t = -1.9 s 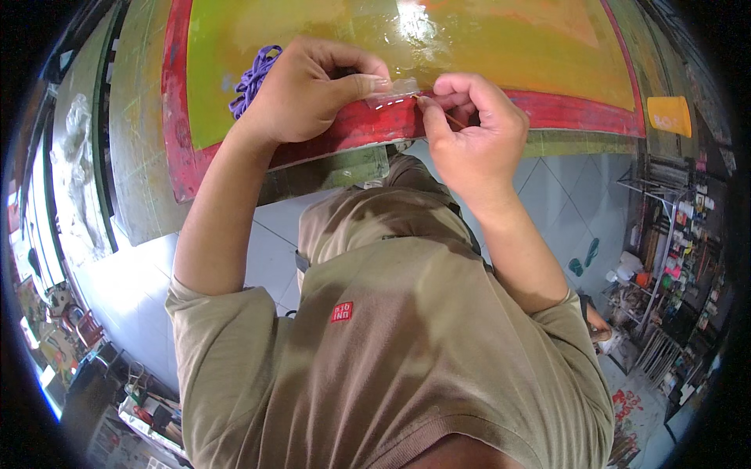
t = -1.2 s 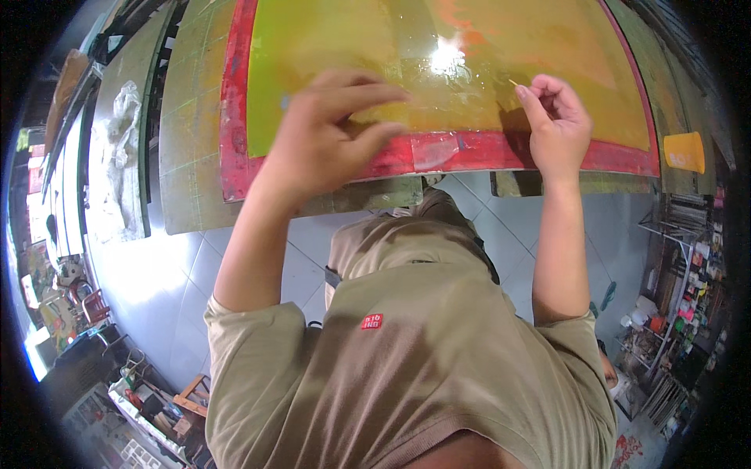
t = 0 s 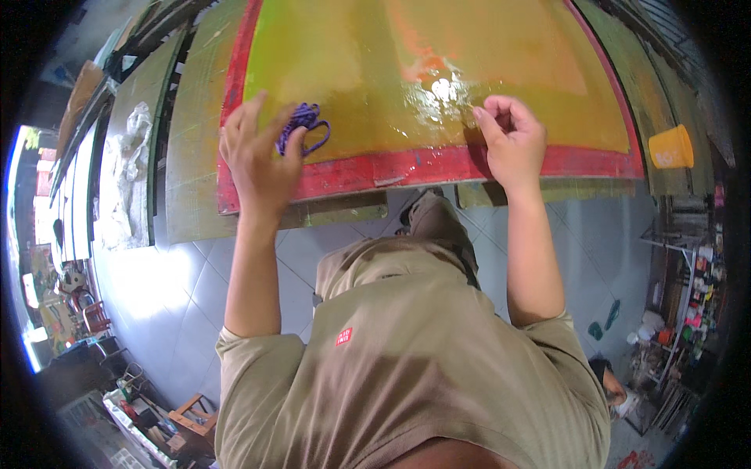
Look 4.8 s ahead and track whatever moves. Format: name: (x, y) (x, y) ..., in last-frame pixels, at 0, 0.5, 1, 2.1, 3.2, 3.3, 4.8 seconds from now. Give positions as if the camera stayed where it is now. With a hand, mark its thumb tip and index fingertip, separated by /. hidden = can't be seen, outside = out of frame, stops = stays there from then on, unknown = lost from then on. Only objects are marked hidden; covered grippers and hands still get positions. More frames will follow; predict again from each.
piece of clear tape: (394, 168) (394, 168) hidden (394, 150) (389, 150) (389, 149) (395, 146)
thin yellow stick: (473, 107) (455, 121) (457, 118) (471, 145) (387, 181) (384, 178) (419, 156)
left hand: (302, 131)/(294, 111) (373, 195)/(370, 178) (355, 157)/(353, 154) (380, 155)/(383, 152) (372, 150)/(373, 147) (371, 149)/(372, 147) (385, 159)/(380, 144)
right hand: (477, 110)/(484, 109) (461, 121)/(468, 122) (466, 118)/(458, 113) (485, 151)/(479, 138) (411, 187)/(411, 177) (406, 186)/(408, 177) (437, 163)/(439, 158)

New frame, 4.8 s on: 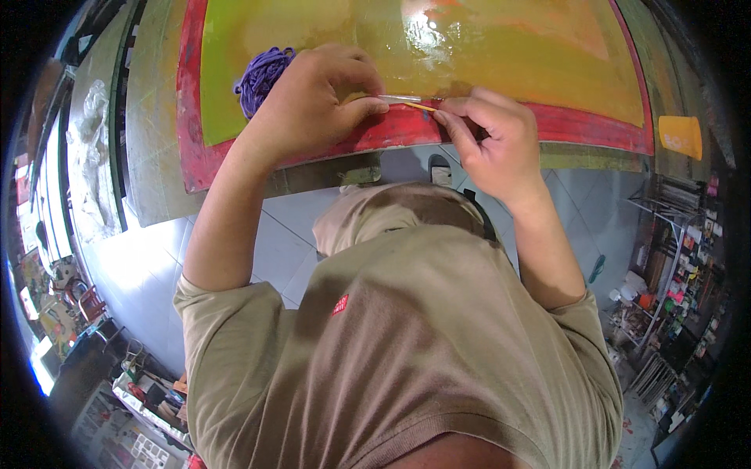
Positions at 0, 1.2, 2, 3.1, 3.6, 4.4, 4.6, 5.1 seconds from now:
piece of clear tape: (397, 98) (397, 90) (398, 85) (398, 82) stops
thin yellow stick: (420, 107) (406, 104) (436, 100) (405, 97) (415, 94) (427, 96) (426, 94) (381, 96)
left hand: (379, 109)/(372, 92) (373, 87)/(375, 87) stops
right hand: (443, 116)/(445, 110) (427, 112)/(431, 110) (453, 113)/(458, 110) (430, 104)/(432, 103) (441, 102)/(443, 98) (449, 102)/(450, 98) (450, 100)/(449, 96) (410, 102)/(413, 103)

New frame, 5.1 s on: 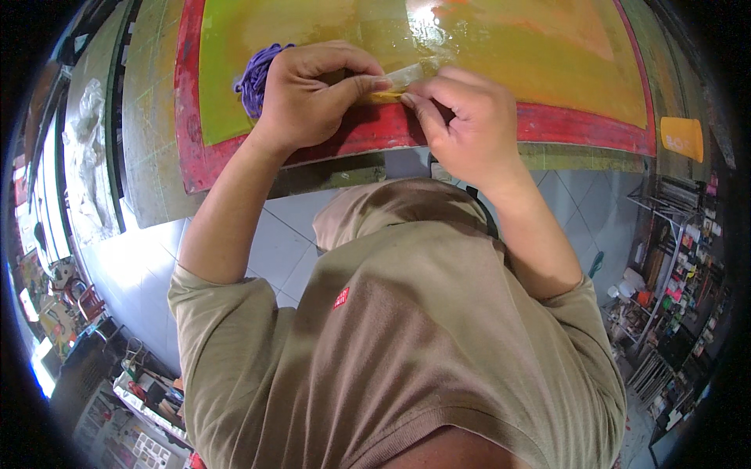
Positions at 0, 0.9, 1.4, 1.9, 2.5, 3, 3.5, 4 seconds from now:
piece of clear tape: (402, 77) (397, 83) (385, 77) (399, 75) stops
thin yellow stick: (387, 94) (455, 100) (447, 102) (416, 109) (426, 89) (409, 87) (418, 84) (422, 85)
left hand: (377, 83)/(375, 79) (380, 92)/(379, 73) (373, 68)/(366, 64) (391, 67)/(391, 62) (380, 70)/(381, 62) (382, 63)/(382, 59) (396, 63)/(395, 63) (397, 65)/(396, 60)
right hand: (417, 100)/(420, 101) (472, 108)/(475, 100) (469, 107)/(470, 100) (439, 117)/(444, 113) (452, 95)/(451, 94) (439, 92)/(440, 88) (448, 87)/(448, 87) (447, 87)/(451, 85)

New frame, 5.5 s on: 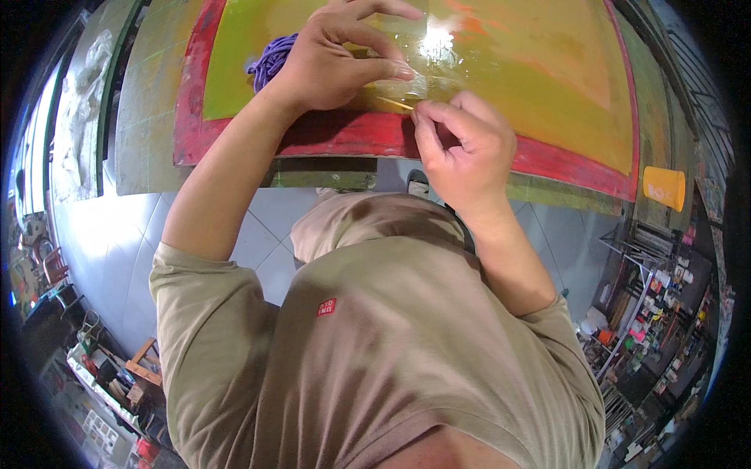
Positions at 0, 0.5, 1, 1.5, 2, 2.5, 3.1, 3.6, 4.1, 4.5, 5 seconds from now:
purple cord bundle: (271, 61) (271, 61) (271, 61) (287, 66) (401, 114) (393, 102) (335, 21) (275, 32) stops
piece of clear tape: (407, 86) (406, 86) (398, 77) (393, 66) (393, 66) (393, 66) hidden hidden (393, 75) (398, 88) (399, 78)
thin yellow stick: (398, 103) (427, 107) (519, 88) (524, 93) (530, 99) stops
left hand: (405, 81)/(394, 72) (393, 79)/(388, 72) (395, 70)/(387, 44) (317, 66)/(309, 38) (335, 83)/(329, 60) (330, 86)/(332, 65) (340, 79)/(321, 26) (329, 42)/(297, 7) (392, 112)/(335, 28) (426, 135)/(333, 41) (424, 137)/(330, 37)
right hand: (420, 117)/(425, 116) (448, 119)/(450, 116) (530, 105)/(537, 96) (464, 83)/(484, 37) (415, 114)/(389, 102) (412, 96)/(387, 84) (409, 27)/(406, 9) (418, 45)/(415, 19) (394, 80)/(392, 64) (385, 79)/(417, 52) (383, 69)/(409, 47)

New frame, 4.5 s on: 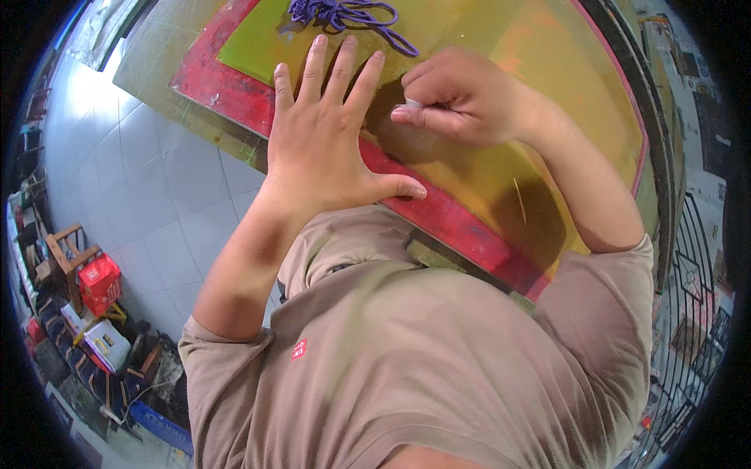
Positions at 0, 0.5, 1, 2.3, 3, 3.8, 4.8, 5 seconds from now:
thin yellow stick: (520, 200) (520, 200) (520, 200) (520, 200) (383, 137) (412, 160) (399, 146) (404, 149)
left hand: (409, 183)/(379, 53) (407, 185)/(379, 47) (438, 209)/(445, 176) (484, 217)/(490, 202) (361, 178)/(369, 153) (393, 195)/(400, 178) (378, 183)/(388, 164) (383, 188)/(392, 169)
right hand: (402, 114)/(446, 106) (406, 105)/(443, 98) (399, 104)/(432, 101) (413, 106)/(451, 103) (417, 101)/(453, 102) stops

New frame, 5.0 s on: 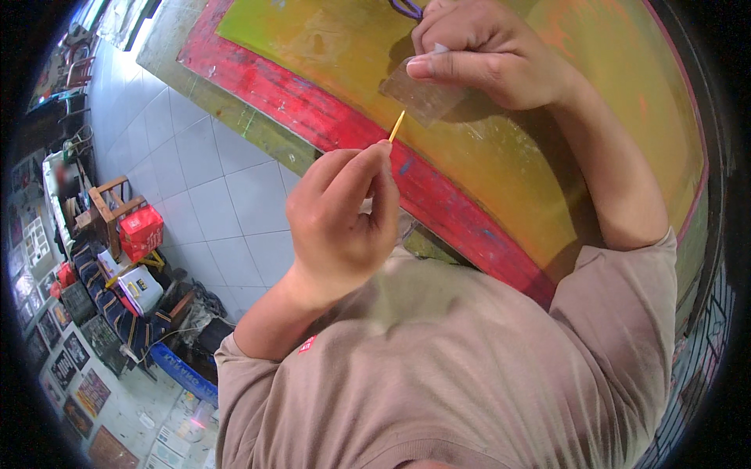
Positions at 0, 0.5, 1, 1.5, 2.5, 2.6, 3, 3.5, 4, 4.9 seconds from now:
piece of clear tape: (420, 93) (423, 94) (426, 94) (426, 92) (428, 87) (429, 86) (427, 84) (430, 85) stops
thin yellow stick: (397, 125) (413, 140) (374, 107) (380, 110) (403, 128) (407, 129) (415, 132) (380, 110) (376, 101) (378, 100)
left hand: (379, 169)/(387, 148) (391, 179)/(402, 161) (352, 148)/(359, 129) (360, 152)/(369, 128) (381, 167)/(390, 148) (383, 166)/(394, 149) (391, 170)/(401, 153) (353, 146)/(360, 126) (345, 135)/(358, 114) (335, 122)/(352, 104)

